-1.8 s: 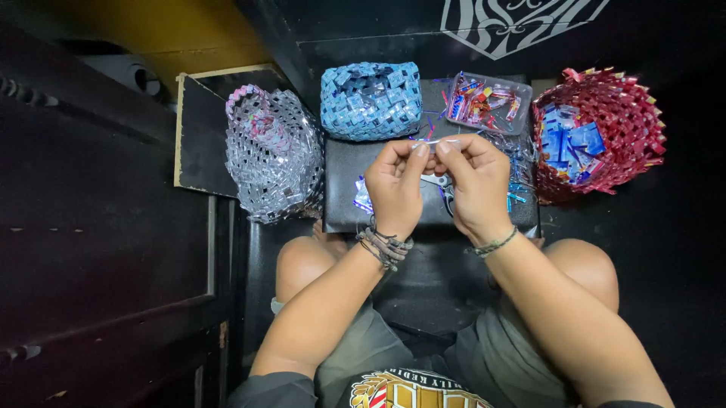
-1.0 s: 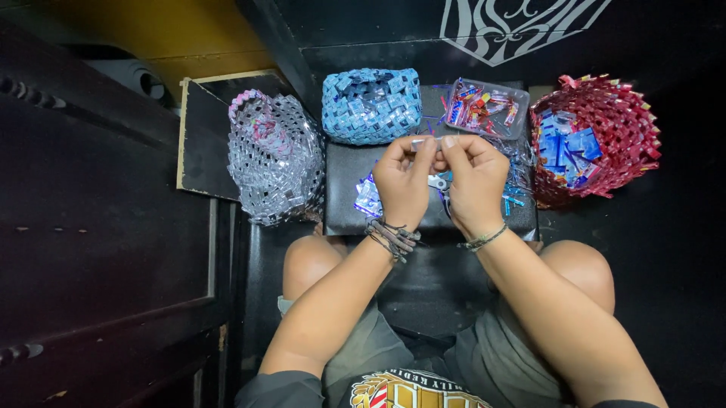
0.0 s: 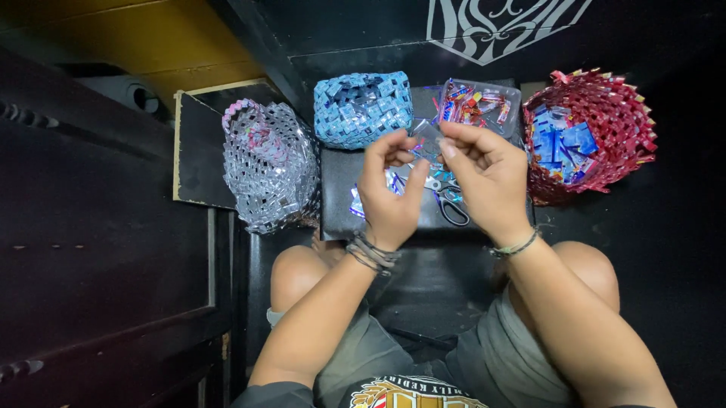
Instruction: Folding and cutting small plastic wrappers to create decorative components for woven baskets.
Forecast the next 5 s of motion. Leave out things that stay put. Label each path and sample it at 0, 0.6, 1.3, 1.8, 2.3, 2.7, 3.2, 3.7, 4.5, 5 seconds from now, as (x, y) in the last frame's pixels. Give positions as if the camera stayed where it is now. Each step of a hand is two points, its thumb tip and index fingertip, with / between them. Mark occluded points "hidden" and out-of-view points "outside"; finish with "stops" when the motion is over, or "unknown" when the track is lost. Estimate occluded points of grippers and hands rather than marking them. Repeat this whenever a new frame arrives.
clear folded plastic strip: (427, 138) (423, 148) (428, 163) (424, 159) (435, 162) (427, 165) (430, 166) (425, 161) (427, 173) (428, 172)
left hand: (428, 159)/(405, 133) (411, 152)/(405, 140) (420, 164)/(425, 161) (416, 162)/(418, 155) (424, 169)/(427, 163) (425, 169)/(424, 161) (421, 169)/(425, 167) (416, 162)/(419, 164) (419, 171)/(421, 174) (420, 172)/(422, 176)
right hand: (444, 148)/(445, 125) (430, 155)/(435, 135) (439, 163)/(436, 159) (438, 166)/(430, 161) (452, 155)/(442, 144) (441, 169)/(439, 152) (442, 169)/(439, 159) (439, 164)/(431, 160) (436, 176)/(435, 171) (437, 176)/(439, 174)

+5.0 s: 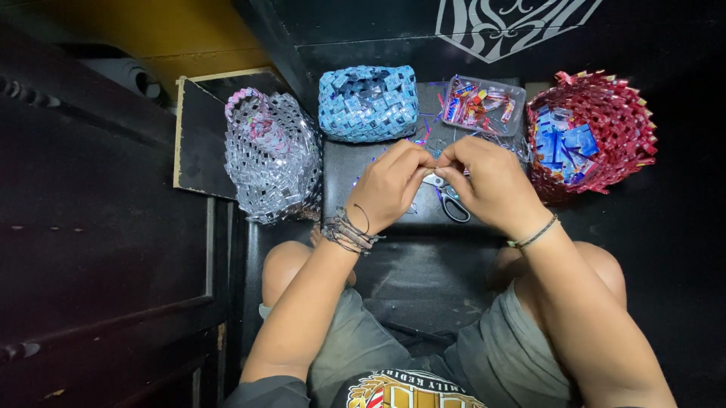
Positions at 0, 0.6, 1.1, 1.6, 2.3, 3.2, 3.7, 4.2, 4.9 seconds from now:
clear folded plastic strip: (436, 167) (435, 168) (436, 145) (425, 127) (434, 125) (410, 135) (420, 142) (403, 108) hidden
left hand: (428, 167)/(430, 171) (421, 170)/(422, 172) (426, 150)/(428, 149) (411, 133)/(413, 129) (413, 133)/(420, 127) (419, 139)/(431, 130) (310, 105)/(329, 93) (277, 98)/(306, 93) (268, 99)/(301, 94)
right hand: (444, 171)/(447, 170) (449, 171)/(454, 173) (443, 151)/(453, 133) (435, 125)/(428, 124) (460, 120)/(440, 126) (419, 152)/(414, 164) (431, 153)/(425, 167) (400, 122)/(398, 130) (416, 134)/(418, 137)

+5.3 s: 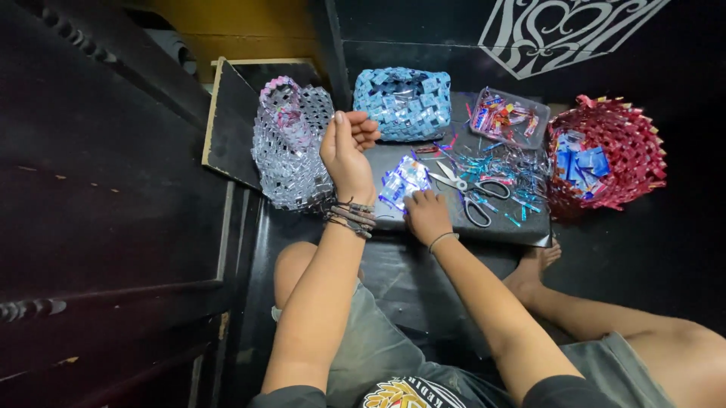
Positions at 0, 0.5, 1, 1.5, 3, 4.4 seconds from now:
blue Klin sachet: (402, 188) (408, 185) (405, 184) (410, 183) (478, 153) (500, 160)
left hand: (337, 113)/(363, 115) (342, 114)/(369, 118) (354, 113)/(383, 121) (353, 112)/(383, 120) (458, 161)/(454, 163) (482, 172)/(476, 167)
right hand: (408, 216)/(406, 199) (415, 210)/(419, 202) (421, 200)/(419, 203) (418, 204)/(416, 201) (493, 170)/(502, 130) (471, 195)/(488, 139)

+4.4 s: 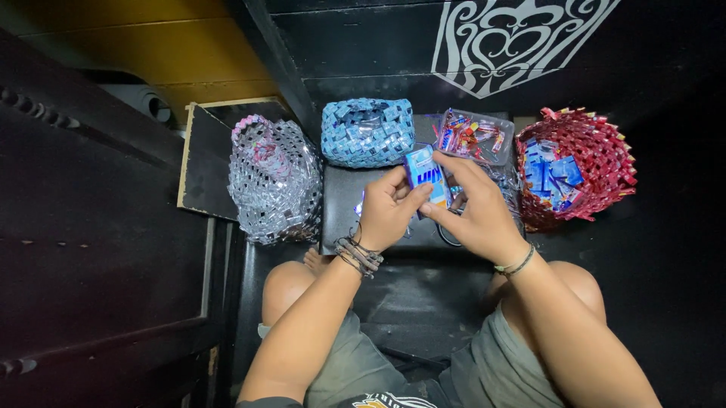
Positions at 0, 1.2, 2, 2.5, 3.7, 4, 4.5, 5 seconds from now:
blue Klin sachet: (427, 177) (429, 178) (417, 179) (411, 172) (413, 194) (409, 196) (414, 197) (380, 172)
blue Klin sachet: (430, 179) (431, 179) (423, 185) (456, 169) (464, 197) (465, 195) (462, 193) (506, 155)
left hand: (433, 184)/(430, 179) (424, 189)/(421, 164) (418, 187)/(423, 178) (407, 176)/(412, 173) (426, 184)/(422, 188) (420, 182)/(420, 191) (423, 175)/(427, 187) (366, 158)/(375, 174)
right hand: (424, 207)/(434, 153) (430, 204)/(426, 158) (441, 203)/(427, 165) (464, 172)/(463, 203) (457, 185)/(450, 182) (458, 176)/(455, 176) (450, 170)/(450, 175) (514, 123)/(511, 145)

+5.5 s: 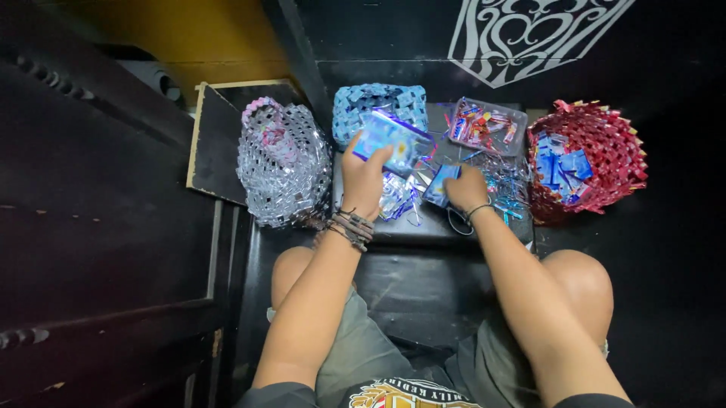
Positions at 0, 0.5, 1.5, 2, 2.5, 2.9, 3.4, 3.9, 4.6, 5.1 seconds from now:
blue Klin sachet: (391, 143) (413, 151) (415, 147) (376, 139) (381, 142) (401, 152) (431, 203) (421, 190) (417, 195) (416, 196)
blue Klin sachet: (442, 186) (422, 192) (422, 192) (422, 192) (422, 192) (422, 192) hidden hidden hidden hidden
black-handled scissors: (451, 206) (451, 206) (451, 206) (447, 199) (459, 194) (498, 169) (500, 159) (480, 157) (482, 202) (483, 201)
left hand: (389, 146)/(379, 132) (407, 154)/(403, 134) (429, 153)/(423, 141) (387, 137)/(372, 127) (389, 145)/(380, 138) (409, 149)/(406, 143) (437, 205)/(434, 202) (425, 174)/(421, 186) (420, 192)/(415, 182) (422, 192)/(416, 182)
right hand: (447, 182)/(452, 171) (466, 137)/(462, 137) (438, 215)/(439, 166) (457, 221)/(463, 196) (467, 212)/(471, 184) (498, 187)/(520, 159) (476, 194)/(486, 152) (464, 190)/(470, 154) (487, 231)/(475, 200) (488, 231)/(476, 203)

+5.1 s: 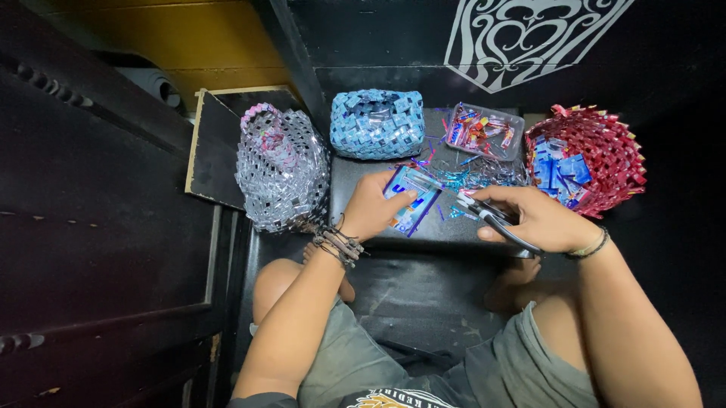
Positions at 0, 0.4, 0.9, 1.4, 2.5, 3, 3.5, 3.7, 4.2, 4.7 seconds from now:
blue Klin sachet: (410, 201) (410, 201) (409, 200) (409, 200) (408, 199) (418, 206) (423, 211) (422, 211) (426, 216) (427, 215)
left hand: (415, 196)/(410, 186) (415, 197)/(409, 185) (414, 197)/(410, 191) (416, 197)/(411, 189) (414, 185)/(411, 191) (421, 193)/(419, 201) (427, 199)/(422, 208) stops

